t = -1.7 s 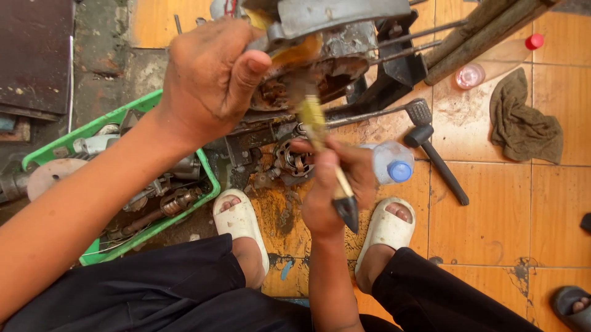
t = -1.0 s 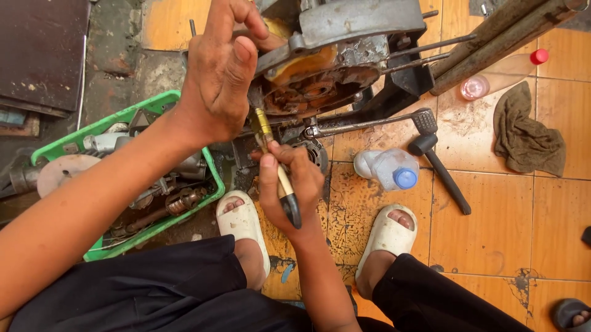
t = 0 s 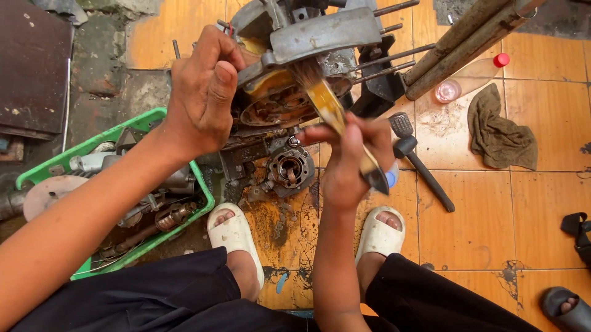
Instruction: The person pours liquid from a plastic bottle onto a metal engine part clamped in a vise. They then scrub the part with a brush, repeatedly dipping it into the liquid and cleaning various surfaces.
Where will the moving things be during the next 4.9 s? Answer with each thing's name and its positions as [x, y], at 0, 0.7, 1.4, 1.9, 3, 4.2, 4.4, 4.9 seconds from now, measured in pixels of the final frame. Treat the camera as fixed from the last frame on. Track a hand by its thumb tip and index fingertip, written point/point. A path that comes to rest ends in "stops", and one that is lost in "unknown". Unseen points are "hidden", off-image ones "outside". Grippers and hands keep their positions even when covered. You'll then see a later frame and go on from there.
paintbrush with black-tipped wooden handle: [340, 127] [388, 103] [391, 102] [390, 108] [340, 119] [296, 148] [296, 152] [335, 146]
left hand: [225, 65]/[239, 70] [228, 66]/[238, 74] [226, 72]/[235, 76] [229, 77]/[238, 81] [228, 71]/[236, 77] [231, 70]/[238, 59] [226, 73]/[234, 58] [228, 81]/[237, 64]
right hand: [357, 127]/[353, 132] [398, 87]/[392, 88] [407, 85]/[399, 79] [399, 90]/[399, 83] [354, 105]/[343, 100] [291, 143]/[289, 132] [285, 144]/[282, 134] [330, 160]/[334, 148]

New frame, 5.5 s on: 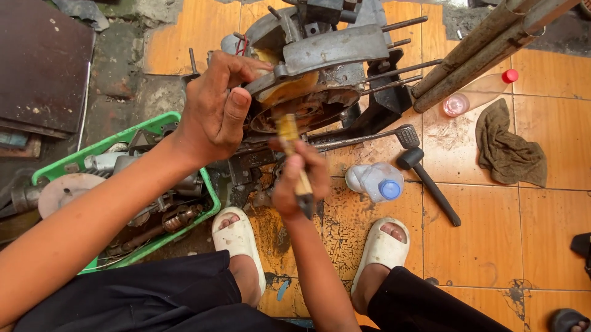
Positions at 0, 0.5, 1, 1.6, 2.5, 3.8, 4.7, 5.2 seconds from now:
paintbrush with black-tipped wooden handle: [294, 155] [277, 162] [307, 163] [300, 159] [354, 147] [340, 161] [264, 177] [268, 174]
right hand: [295, 160]/[296, 155] [274, 155]/[275, 155] [299, 168]/[302, 162] [301, 154]/[300, 152] [359, 145]/[357, 148] [345, 162]/[340, 166] [263, 166]/[263, 174] [266, 163]/[261, 170]

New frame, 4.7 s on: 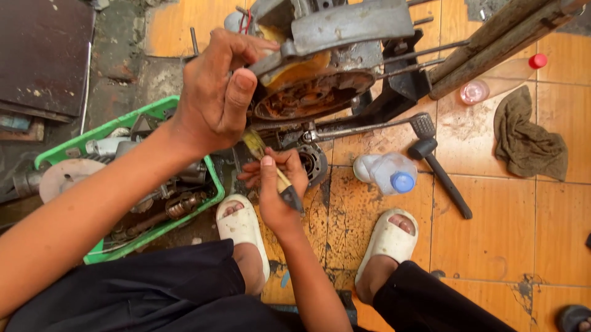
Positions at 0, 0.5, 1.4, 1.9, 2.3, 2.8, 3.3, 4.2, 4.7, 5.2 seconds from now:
paintbrush with black-tipped wooden handle: [270, 166] [274, 164] [275, 157] [277, 159] [339, 146] [334, 150] [283, 165] [334, 145] [344, 144] [304, 154]
left hand: [246, 75]/[254, 60] [244, 73]/[256, 53] [244, 77]/[254, 48] [246, 77]/[254, 51] [243, 75]/[253, 45] [244, 77]/[254, 48] [242, 74]/[251, 50] [245, 79]/[253, 52] stops
right hand: [269, 155]/[269, 164] [272, 152]/[267, 159] [272, 152]/[278, 159] [273, 153]/[272, 158] [330, 142]/[328, 143] [324, 144]/[324, 146] [281, 160]/[281, 164] [332, 145]/[334, 143] [336, 141]/[338, 142] [306, 145]/[303, 154]

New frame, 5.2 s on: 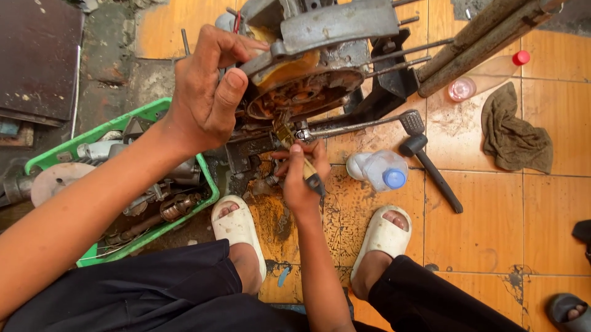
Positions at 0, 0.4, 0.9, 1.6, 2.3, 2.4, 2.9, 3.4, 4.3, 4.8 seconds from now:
paintbrush with black-tipped wooden handle: [298, 155] [299, 155] [290, 158] [317, 150] [298, 155] [314, 148] [318, 147] [337, 147] [326, 142] [340, 150]
left hand: [240, 82]/[249, 54] [239, 80]/[248, 55] [237, 79]/[249, 58] [238, 80]/[249, 58] [238, 80]/[248, 57] [238, 81]/[247, 56] [238, 83]/[246, 56] [239, 84]/[248, 55] [247, 86]/[259, 67] [248, 85]/[254, 72]
right hand: [300, 146]/[298, 154] [300, 145]/[298, 151] [290, 150]/[292, 157] [307, 144]/[307, 148] [299, 147]/[299, 148] [317, 142]/[315, 147] [313, 137]/[313, 141] [338, 145]/[336, 147] [327, 136]/[328, 140] [336, 143]/[338, 148]

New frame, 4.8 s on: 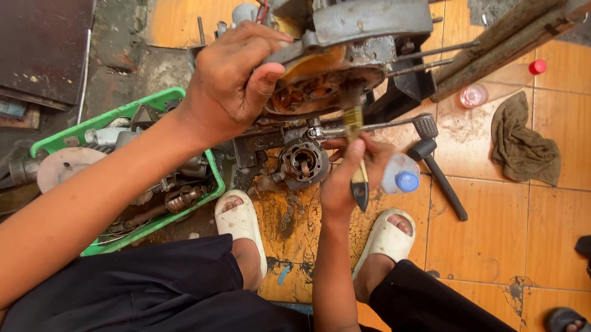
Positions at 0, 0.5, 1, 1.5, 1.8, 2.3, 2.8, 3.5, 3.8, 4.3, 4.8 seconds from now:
paintbrush with black-tipped wooden handle: [356, 146] [344, 152] [310, 150] [297, 145] [310, 154] [334, 139] [361, 138] [356, 141] [388, 112] [374, 134] [286, 157]
left hand: [275, 72]/[277, 60] [252, 79]/[250, 69] [264, 61]/[244, 97] [274, 60]/[239, 102] [277, 67]/[236, 100] [280, 71]/[235, 100] [280, 70]/[240, 104] [280, 68]/[236, 103] [281, 67]/[239, 102] [273, 50]/[249, 105] [274, 49]/[253, 107]
right hand: [352, 139]/[353, 144] [340, 147]/[339, 150] [310, 141]/[315, 147] [294, 136]/[298, 144] [310, 144]/[311, 150] [336, 140]/[338, 144] [360, 136]/[361, 140] [360, 134]/[360, 139] [395, 104]/[386, 106] [375, 128]/[366, 123] [284, 142]/[278, 141]

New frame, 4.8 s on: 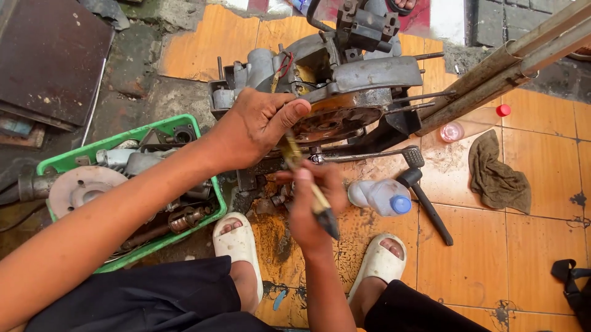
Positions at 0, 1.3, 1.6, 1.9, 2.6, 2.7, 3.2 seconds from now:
paintbrush with black-tipped wooden handle: [306, 180] [424, 92] [287, 26] [281, 47] [274, 41] [271, 76] [267, 27]
left hand: [312, 96]/[286, 137] [270, 124]/[255, 100] [277, 124]/[264, 113] [269, 114]/[261, 120] stops
right hand: [305, 167]/[299, 166] [452, 88]/[454, 80] [278, 40]/[322, 41] [276, 63]/[304, 67] [264, 53]/[281, 52] [272, 65]/[286, 69] [264, 34]/[276, 39]

